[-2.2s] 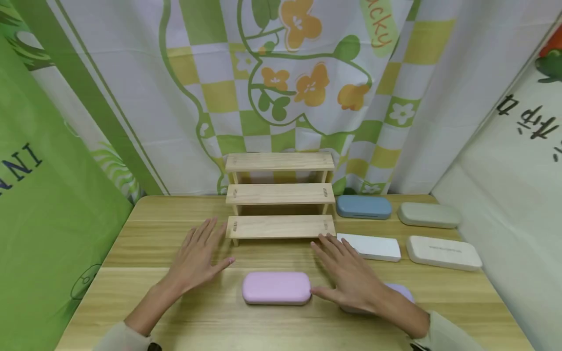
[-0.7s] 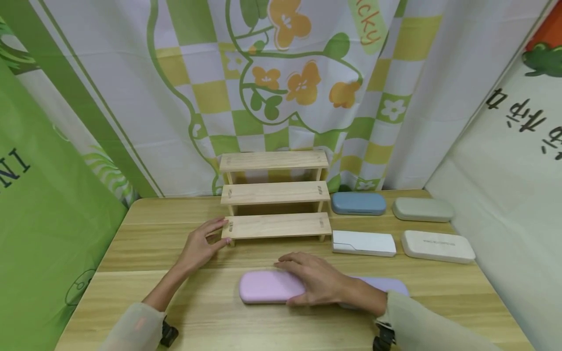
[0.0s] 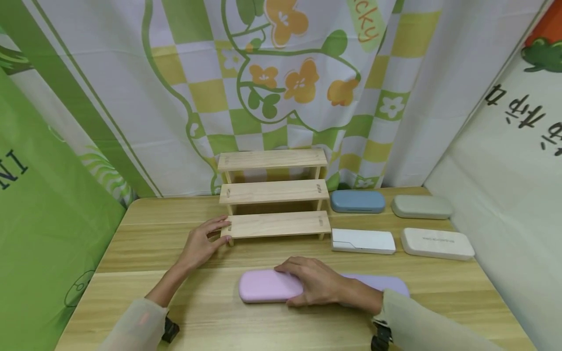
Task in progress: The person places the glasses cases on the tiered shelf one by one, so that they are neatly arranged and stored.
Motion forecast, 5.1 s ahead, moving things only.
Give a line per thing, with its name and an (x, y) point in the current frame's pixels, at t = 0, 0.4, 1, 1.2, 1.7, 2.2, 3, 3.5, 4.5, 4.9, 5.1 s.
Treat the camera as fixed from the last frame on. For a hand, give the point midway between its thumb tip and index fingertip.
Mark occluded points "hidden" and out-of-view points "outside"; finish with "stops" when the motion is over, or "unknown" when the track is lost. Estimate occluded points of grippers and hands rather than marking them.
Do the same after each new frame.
pink glasses case: (273, 286) (273, 285) (273, 271) (274, 261) (275, 239) (272, 212) (265, 185) (262, 172) (254, 163) (247, 160) (245, 160)
right hand: (284, 284) (285, 281) (287, 267) (288, 258) (290, 237) (287, 211) (280, 185) (277, 171) (270, 162) (262, 160) (260, 159)

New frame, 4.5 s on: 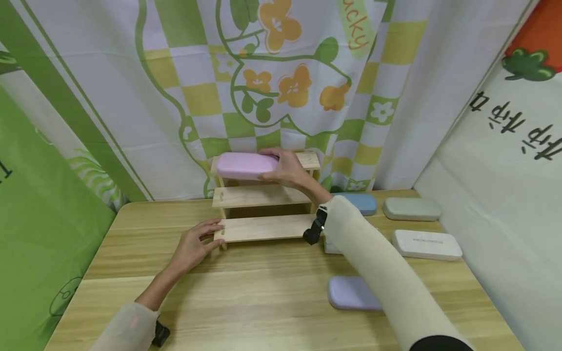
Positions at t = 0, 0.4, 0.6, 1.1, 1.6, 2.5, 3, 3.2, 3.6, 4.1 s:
pink glasses case: (248, 166) (240, 163) (238, 163) (236, 159) (234, 158) stops
right hand: (263, 165) (256, 163) (253, 162) (253, 158) (250, 156) (249, 156) (261, 159) (267, 166) (285, 189) (305, 228)

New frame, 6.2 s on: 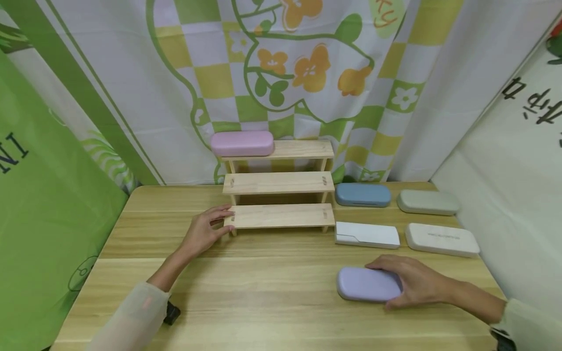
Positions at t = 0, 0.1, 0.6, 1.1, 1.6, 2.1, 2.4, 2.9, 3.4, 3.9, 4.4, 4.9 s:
lavender glasses case: (374, 285) (374, 285) (372, 283) (357, 270) (340, 252) (331, 224) (327, 208) (325, 184) (323, 165) (315, 149) (309, 144) (307, 143)
right hand: (375, 284) (375, 284) (374, 278) (361, 266) (346, 248) (338, 222) (336, 207) (334, 185) (331, 165) (324, 151) (318, 145) (316, 143)

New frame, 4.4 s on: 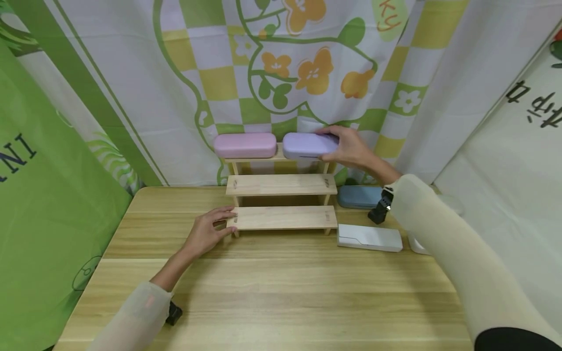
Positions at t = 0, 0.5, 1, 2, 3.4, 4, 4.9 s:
right hand: (321, 147) (319, 145) (320, 144) (325, 157) (364, 218) (369, 235) (369, 236)

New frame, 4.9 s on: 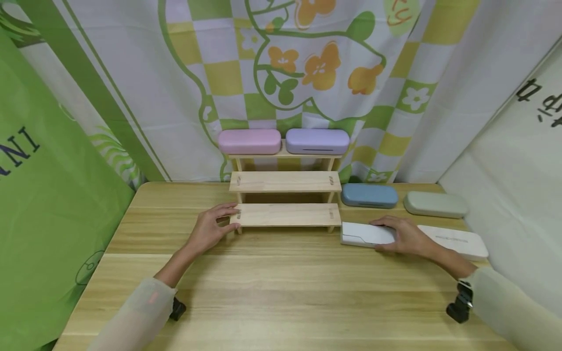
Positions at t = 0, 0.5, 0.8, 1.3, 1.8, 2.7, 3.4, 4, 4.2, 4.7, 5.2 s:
white rectangular glasses case: (373, 235) (375, 237) (376, 234) (376, 229) (367, 223) (333, 206) (306, 191) (284, 183) (278, 182) (265, 180) (259, 179)
right hand: (374, 235) (376, 237) (379, 234) (383, 228) (374, 222) (341, 205) (315, 190) (293, 183) (287, 182) (274, 180) (268, 179)

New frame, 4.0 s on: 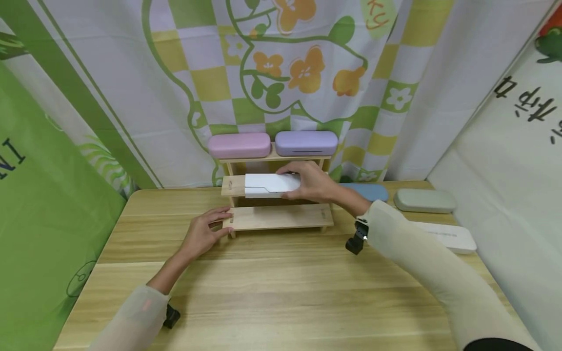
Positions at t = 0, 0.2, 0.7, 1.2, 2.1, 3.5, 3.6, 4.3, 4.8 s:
white rectangular glasses case: (274, 185) (269, 184) (256, 183) (249, 182) (242, 179) stops
right hand: (283, 185) (277, 183) (265, 182) (259, 182) (251, 179) (268, 190) (272, 192) (317, 203) (350, 208)

